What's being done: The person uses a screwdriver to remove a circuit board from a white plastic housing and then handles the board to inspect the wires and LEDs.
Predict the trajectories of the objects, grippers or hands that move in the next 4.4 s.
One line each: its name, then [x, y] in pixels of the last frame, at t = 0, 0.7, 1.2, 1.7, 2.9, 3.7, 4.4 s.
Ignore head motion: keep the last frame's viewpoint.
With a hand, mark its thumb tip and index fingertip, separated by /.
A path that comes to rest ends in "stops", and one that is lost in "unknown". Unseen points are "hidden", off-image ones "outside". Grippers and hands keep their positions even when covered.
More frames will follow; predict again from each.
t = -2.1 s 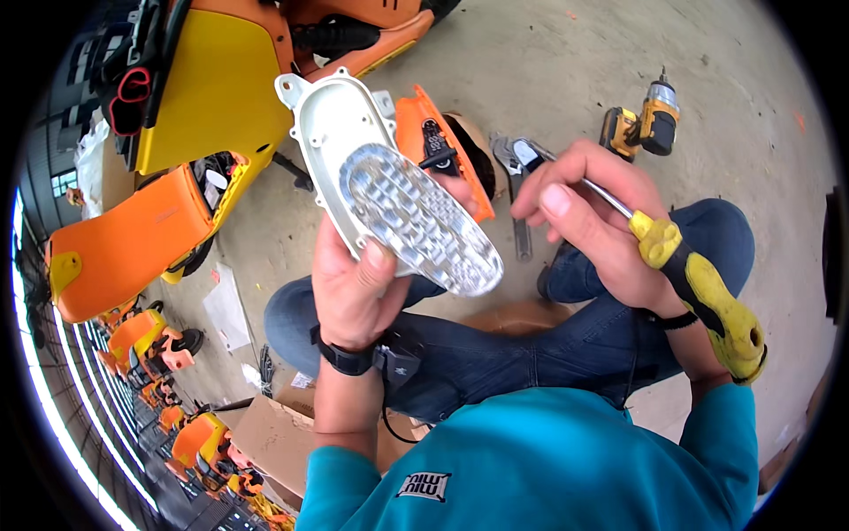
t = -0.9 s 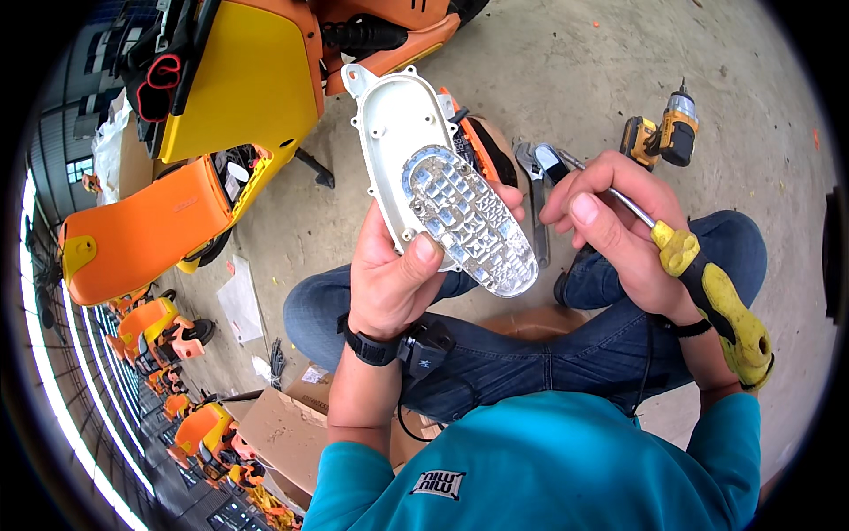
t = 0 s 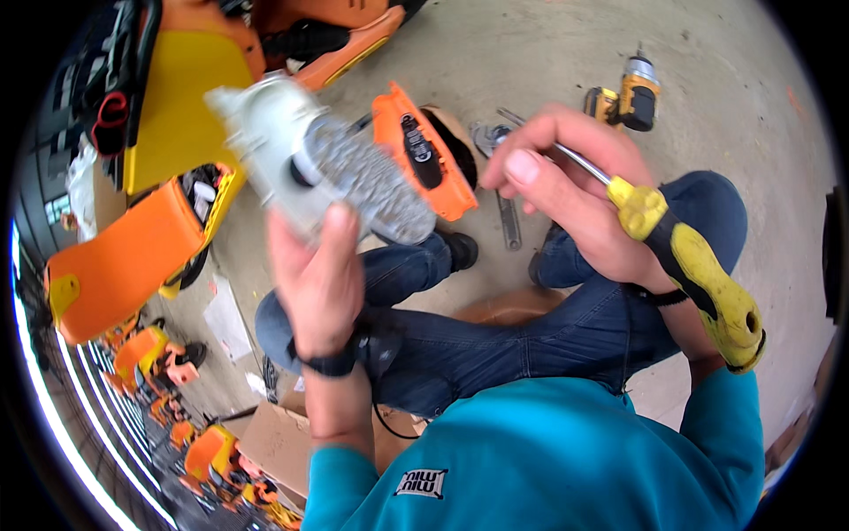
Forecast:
yellow and black screwdriver: [666, 242] [711, 186] [708, 187] [693, 218] [697, 171] [644, 185] [657, 182]
white plastic housing: [289, 153] [109, 185] [165, 176] [369, 145] [426, 227] [370, 297] [396, 184]
oval circuit board with chrome LED reflector: [370, 179] [189, 169] [245, 183] [400, 175] [457, 376] [454, 447] [457, 259]
left hand: [335, 207]/[313, 154] [213, 219]/[128, 186] [271, 227]/[174, 198] [375, 215]/[307, 164] [397, 421]/[488, 256] [402, 379]/[448, 272] [391, 280]/[458, 176]
right hand: [517, 162]/[513, 176] [589, 66]/[573, 93] [588, 82]/[565, 104] [561, 162]/[521, 107] [560, 94]/[551, 87] [502, 176]/[498, 170] [512, 163]/[506, 154]

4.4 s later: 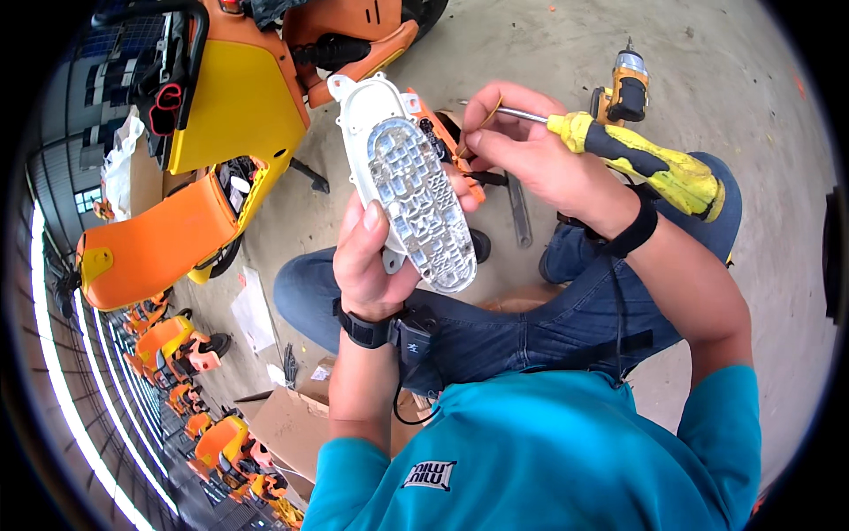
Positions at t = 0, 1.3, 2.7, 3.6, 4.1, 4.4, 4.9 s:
yellow and black screwdriver: [610, 143] [512, 237] [585, 131] [572, 173] [592, 24] [538, 21] [590, 22]
white plastic housing: [374, 146] [391, 153] [424, 179] [478, 273] [473, 211] [463, 211] [462, 203]
oval circuit board with chrome LED reflector: [421, 203] [440, 146] [446, 132] [456, 238] [410, 208] stops
left hand: [364, 209]/[427, 145] [443, 159]/[430, 148] [440, 196]/[435, 163] [447, 212]/[476, 215] [375, 212]/[430, 172] [364, 215]/[423, 172] [376, 222]/[424, 173]
right hand: [475, 137]/[471, 131] [459, 193]/[465, 163] [482, 132]/[472, 118] [469, 207]/[455, 197] [511, 59]/[505, 61] [504, 57]/[504, 47] [564, 21]/outside

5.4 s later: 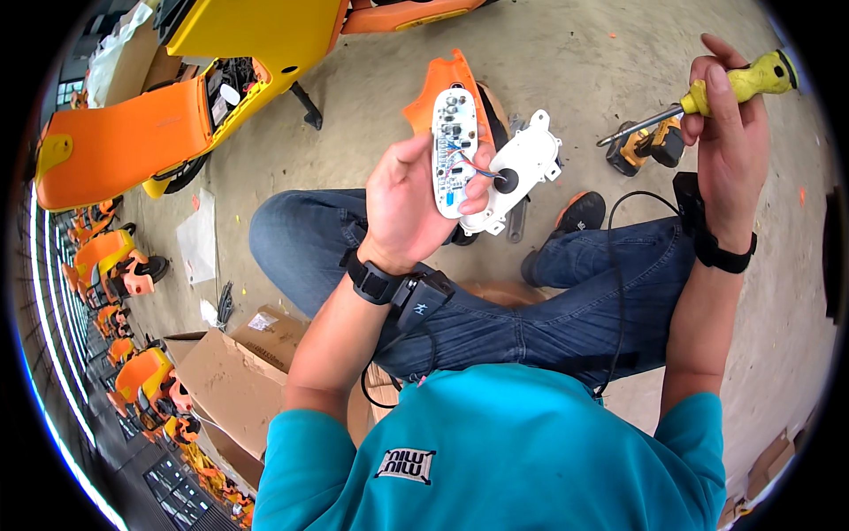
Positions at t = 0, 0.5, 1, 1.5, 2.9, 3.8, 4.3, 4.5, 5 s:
yellow and black screwdriver: [710, 96] [676, 102] [602, 106] [575, 101] [545, 115] [548, 116] [555, 110] [555, 111] [561, 106]
white plastic housing: [515, 173] [496, 162] [488, 151] [483, 142] hidden hidden [471, 135] [471, 138] [480, 145]
oval circuit board with chrome LED reflector: [455, 151] [434, 151] [428, 150] [421, 143] hidden hidden [409, 139] [411, 141] [417, 143]
left hand: [422, 130]/[488, 129] [399, 113]/[469, 126] [388, 114]/[460, 125] [377, 113]/[453, 116] unknown
right hand: [721, 68]/[698, 40] [705, 91]/[696, 57] [687, 95]/[673, 54] [653, 95]/[640, 68] [620, 107]/[613, 113] [627, 98]/[607, 103] [632, 96]/[614, 85] stops

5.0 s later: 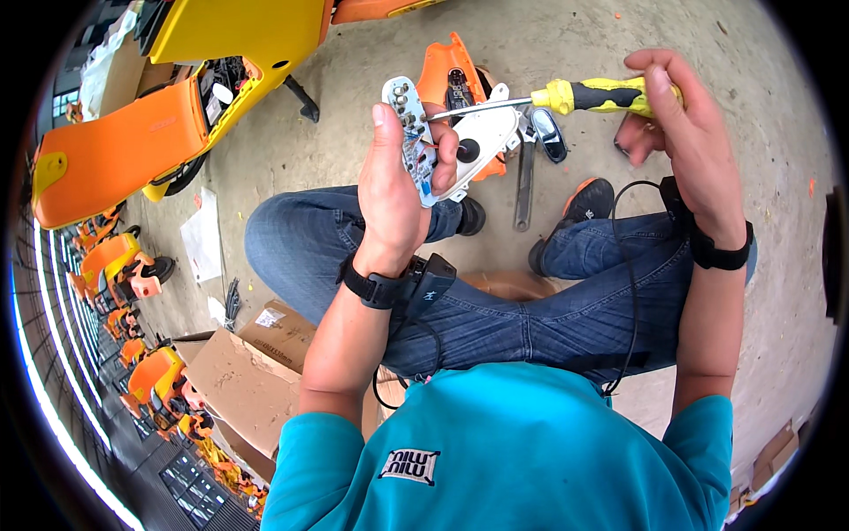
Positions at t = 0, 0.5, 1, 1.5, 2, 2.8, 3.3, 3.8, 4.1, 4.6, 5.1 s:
yellow and black screwdriver: [568, 96] [598, 92] [553, 155] [547, 152] [594, 160] [606, 171] [596, 171] [611, 74] [659, 127] [636, 89] [605, 91]
white plastic housing: [480, 140] [490, 146] [514, 206] [520, 200] [530, 188] [514, 180] [512, 155] [516, 166] [532, 174] [523, 162] [513, 161]
oval circuit board with chrome LED reflector: [411, 140] [418, 142] [478, 161] [493, 154] [465, 159] [459, 159] [469, 158] [469, 158] [470, 161] [466, 150] [461, 150]
right hand: [642, 86]/[626, 69] [676, 71]/[653, 40] [514, 160]/[518, 159] [512, 155]/[516, 162] [561, 106]/[558, 106] [591, 122]/[595, 127] [587, 125]/[589, 133] [609, 9]/[603, 18] [713, 48]/[685, 42] [737, 90]/[702, 75] [713, 94]/[681, 75]

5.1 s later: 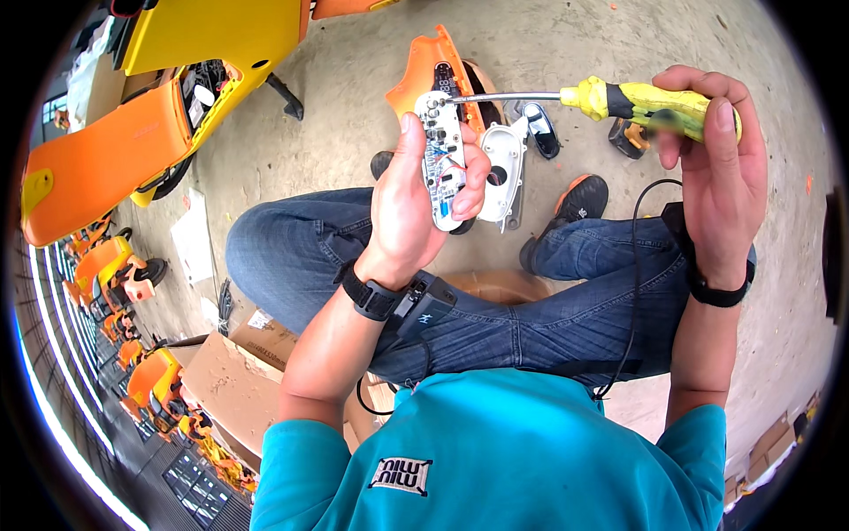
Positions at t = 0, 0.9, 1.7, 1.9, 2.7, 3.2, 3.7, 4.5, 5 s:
yellow and black screwdriver: [604, 98] [594, 101] [590, 109] [588, 113] [585, 105] [585, 105] [586, 106] [591, 101] [587, 98]
white plastic housing: [500, 173] [504, 160] [494, 153] [487, 154] [497, 158] stops
oval circuit board with chrome LED reflector: [443, 161] [440, 159] [432, 156] [426, 157] [427, 156] [426, 156] [428, 157] stops
right hand: [727, 109]/[690, 83] [722, 114]/[684, 87] [680, 100]/[658, 110] [679, 109]/[658, 118] [679, 120]/[664, 88] [675, 115]/[658, 81] [674, 113]/[655, 73] [685, 113]/[664, 78] [679, 124]/[666, 76]

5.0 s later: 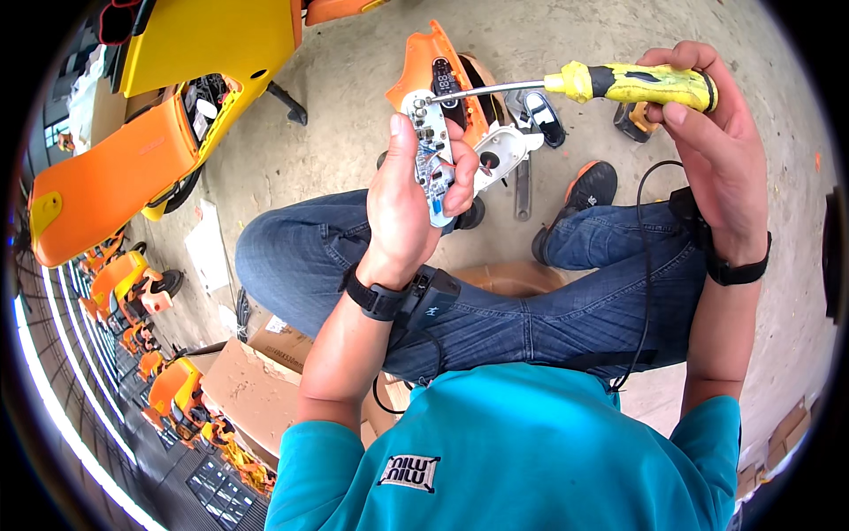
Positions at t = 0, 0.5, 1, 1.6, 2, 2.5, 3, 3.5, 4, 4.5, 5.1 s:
yellow and black screwdriver: [581, 82] [615, 82] [576, 134] [555, 135] [550, 144] [596, 140] [588, 152] [600, 84] [635, 119] [574, 175] [561, 174]
white plastic housing: [497, 154] [508, 167] [535, 190] [524, 192] [515, 180] [504, 166] [488, 135] [492, 144] [477, 157] [491, 148] [492, 154]
oval circuit board with chrome LED reflector: [430, 157] [431, 161] [469, 169] [482, 163] [480, 167] [426, 160] [420, 155] [429, 152] [410, 159] [419, 157] [420, 158]
left hand: [391, 119]/[459, 132] [392, 118]/[463, 134] [437, 130]/[503, 158] [465, 143]/[508, 165] [458, 141]/[508, 166] [389, 121]/[460, 136] [386, 128]/[450, 137] [387, 122]/[449, 134] [368, 120]/[435, 132] [378, 118]/[446, 126] [379, 119]/[447, 129]
right hand: [678, 102]/[661, 53] [710, 77]/[688, 47] [527, 132]/[528, 120] [510, 138]/[513, 131] [514, 140]/[520, 126] [582, 80]/[585, 89] [582, 105]/[584, 112] [591, 38]/[591, 44] [774, 100]/[723, 64] [733, 200]/[688, 131] [718, 204]/[682, 133]

